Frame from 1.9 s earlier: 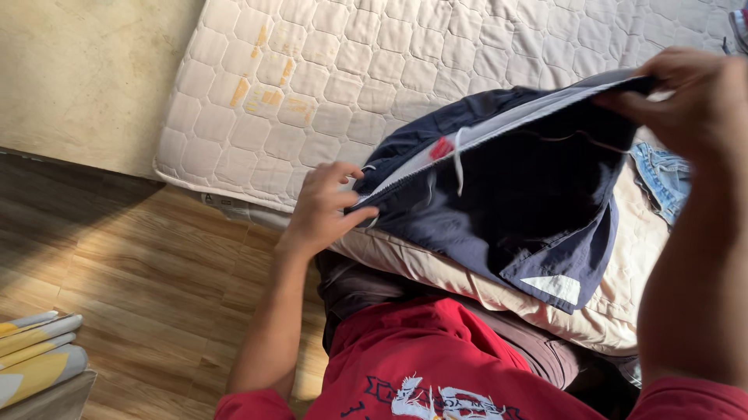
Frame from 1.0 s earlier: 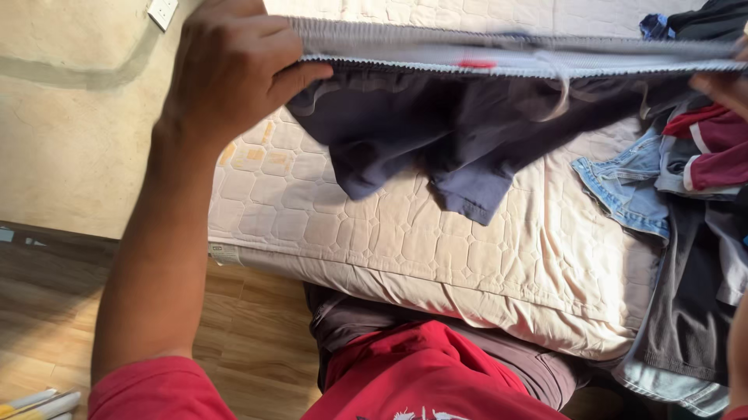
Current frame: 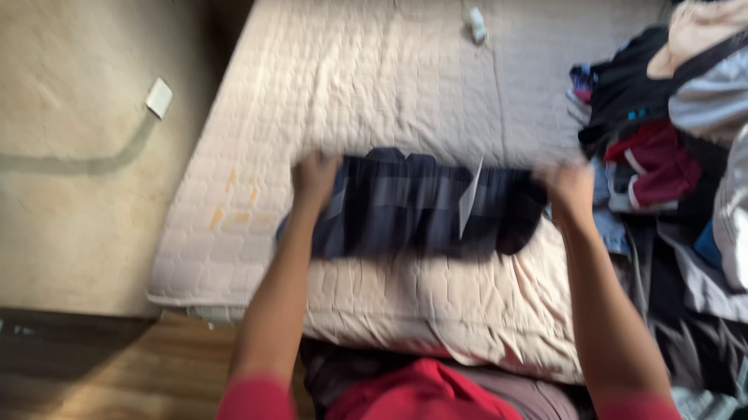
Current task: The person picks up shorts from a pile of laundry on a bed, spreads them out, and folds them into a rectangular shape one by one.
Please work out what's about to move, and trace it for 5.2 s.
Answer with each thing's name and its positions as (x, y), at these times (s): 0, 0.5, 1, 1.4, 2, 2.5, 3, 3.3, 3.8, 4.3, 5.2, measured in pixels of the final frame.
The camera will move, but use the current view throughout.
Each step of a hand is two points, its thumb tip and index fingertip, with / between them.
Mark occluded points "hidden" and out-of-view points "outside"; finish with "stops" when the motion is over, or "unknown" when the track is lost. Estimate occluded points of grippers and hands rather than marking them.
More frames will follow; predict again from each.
navy shorts with white piping: (421, 208) (404, 193) (403, 205) (421, 204) (427, 198) (550, 219) (544, 201) (446, 226) (428, 222) (428, 229) (432, 240)
left hand: (343, 151)/(329, 156) (423, 231)/(409, 237) (413, 231)/(418, 213) (411, 201)/(423, 189) (418, 177)/(424, 164) (630, 149)/(651, 136) (459, 129)/(463, 114) (321, 212)/(325, 206) (367, 304)/(371, 274) (371, 297)/(372, 280) (372, 251)/(347, 224)
right hand: (536, 167)/(547, 173) (462, 225)/(463, 217) (480, 257)/(477, 253) (375, 297)/(414, 273) (422, 263)/(432, 243) (690, 265)/(689, 262) (492, 259)/(490, 244) (336, 296)/(328, 278) (502, 287)/(489, 264) (520, 282)/(519, 278) (396, 212)/(403, 188)

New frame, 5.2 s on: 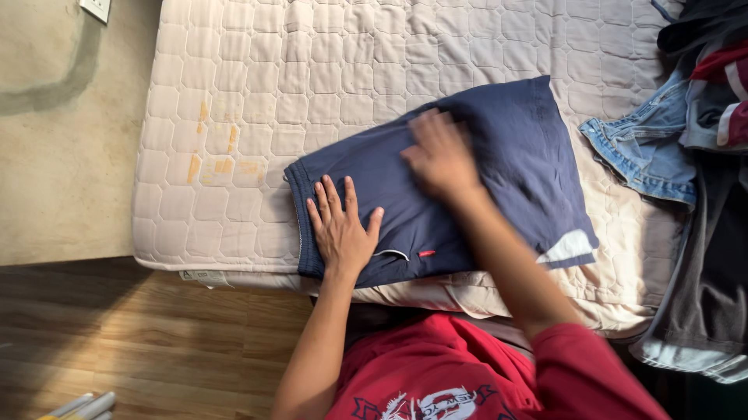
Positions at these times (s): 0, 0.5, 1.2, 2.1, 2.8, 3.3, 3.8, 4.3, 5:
left hand: (377, 210)/(344, 178) (317, 165)/(285, 148) (327, 192)/(287, 151) (308, 195)/(308, 177) (292, 200)/(323, 182) (308, 212)/(318, 181) (322, 187)/(304, 164) (302, 189)/(323, 169) (322, 190)/(304, 180)
right hand: (406, 154)/(415, 122) (501, 128)/(499, 87) (426, 138)/(417, 124) (534, 157)/(519, 124) (435, 163)/(452, 127) (539, 162)/(549, 114) (532, 149)/(526, 115) (537, 140)/(525, 106) (451, 153)/(465, 121)

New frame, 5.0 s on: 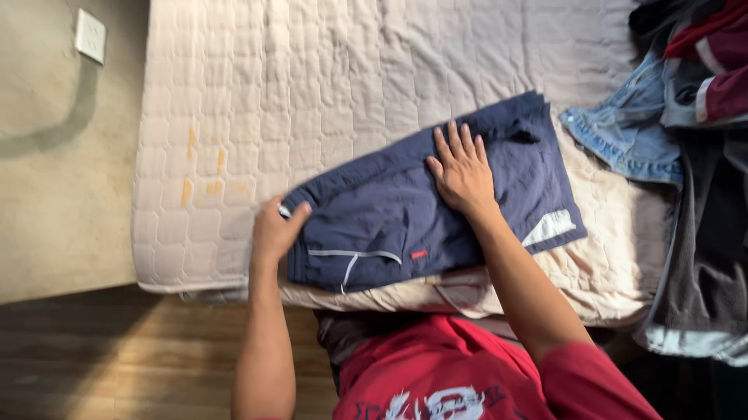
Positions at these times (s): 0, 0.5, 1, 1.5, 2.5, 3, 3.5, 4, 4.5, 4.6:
navy shorts with white piping: (427, 204) (423, 203) (419, 206) (423, 212) (484, 203) (495, 189) (503, 199) (402, 175) outside (272, 6)
left hand: (308, 206)/(290, 198) (301, 206)/(287, 192) (298, 207)/(287, 194) (287, 194)/(287, 192) (534, 149)/(537, 126) (498, 171)/(495, 128) (521, 132)/(497, 123) (345, 126)/(355, 115) outside (200, 26)/(167, 35)
right hand: (427, 159)/(438, 127) (504, 142)/(497, 125) (520, 141)/(507, 121) (487, 166)/(501, 133) (551, 147)/(546, 132) (547, 143)/(549, 145) (537, 242)/(541, 232) (466, 135)/(461, 120) outside (360, 18)/(367, 25)

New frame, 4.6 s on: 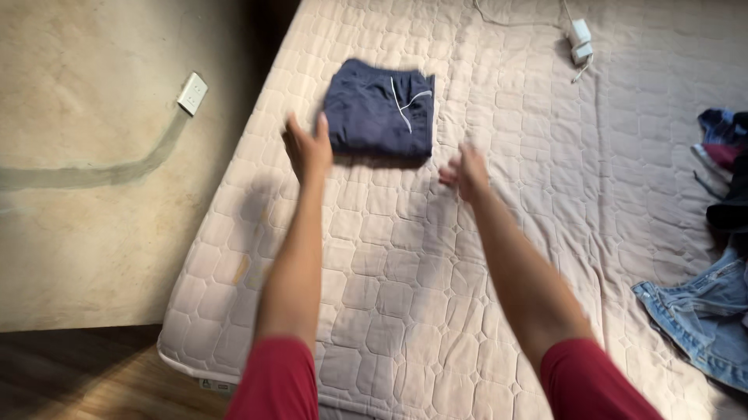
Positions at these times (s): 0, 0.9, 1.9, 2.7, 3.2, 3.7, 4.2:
blue-grey striped shorts with pale inside: outside outside outside (601, 404) outside outside outside
left hand: (324, 115)/(289, 112) outside outside (464, 370)/(453, 350) (526, 340)/(514, 325) (459, 363)/(465, 356) (497, 324)/(496, 282)
right hand: (463, 143)/(463, 146) outside/(634, 412) outside (667, 363)/(717, 358) outside outside (512, 404)/(549, 371)

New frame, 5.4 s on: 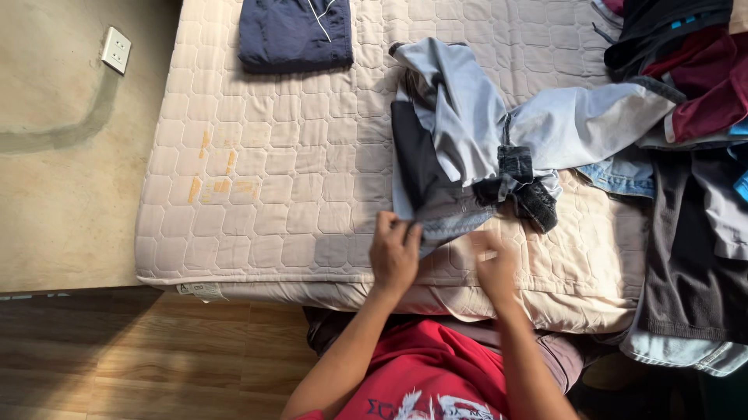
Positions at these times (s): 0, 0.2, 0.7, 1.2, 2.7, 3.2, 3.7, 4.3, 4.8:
blue-grey striped shorts with pale inside: (485, 140) (483, 149) (478, 152) (499, 187) (427, 237) (429, 238) (433, 233) (427, 235) (422, 237)
left hand: (420, 224)/(412, 224) (449, 249)/(447, 247) (471, 270)/(458, 237) (483, 231)/(476, 183) (375, 156)/(384, 159) (400, 179)/(422, 189) (397, 186)/(409, 186) (427, 207)/(428, 187) (422, 245)/(430, 171)
right hand: (479, 241)/(475, 229) (462, 203)/(455, 204) (450, 182)/(443, 182) (455, 264)/(460, 257) (511, 262)/(517, 266) (476, 162)/(467, 163) (492, 198)/(483, 197) (449, 225)/(455, 217) (448, 222)/(458, 214)

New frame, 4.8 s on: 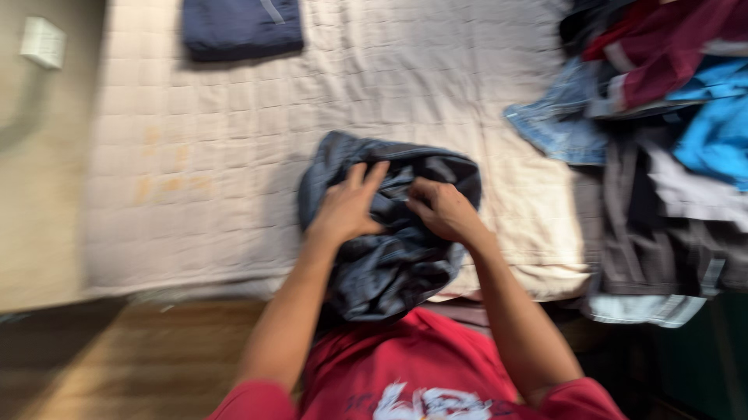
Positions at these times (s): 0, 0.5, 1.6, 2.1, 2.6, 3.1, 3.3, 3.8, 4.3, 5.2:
blue-grey striped shorts with pale inside: (389, 228) (395, 228) (399, 186) (402, 195) (420, 192) (419, 207) (414, 207) (366, 55) (387, 194) (391, 214)
left hand: (390, 236)/(391, 160) (321, 216)/(305, 213) (340, 211)/(368, 205) (304, 206)/(308, 190) (322, 221)/(336, 212) (277, 186)/(271, 182) (328, 172)/(324, 175) outside (296, 265)/(283, 255) (313, 305)/(301, 281)
right hand: (414, 210)/(423, 202) (518, 184)/(521, 198) (389, 255)/(396, 224) (514, 184)/(506, 185) (553, 197)/(557, 197) (527, 181)/(543, 181) (455, 137)/(494, 115) outside (507, 230)/(509, 221) (519, 279)/(516, 274)

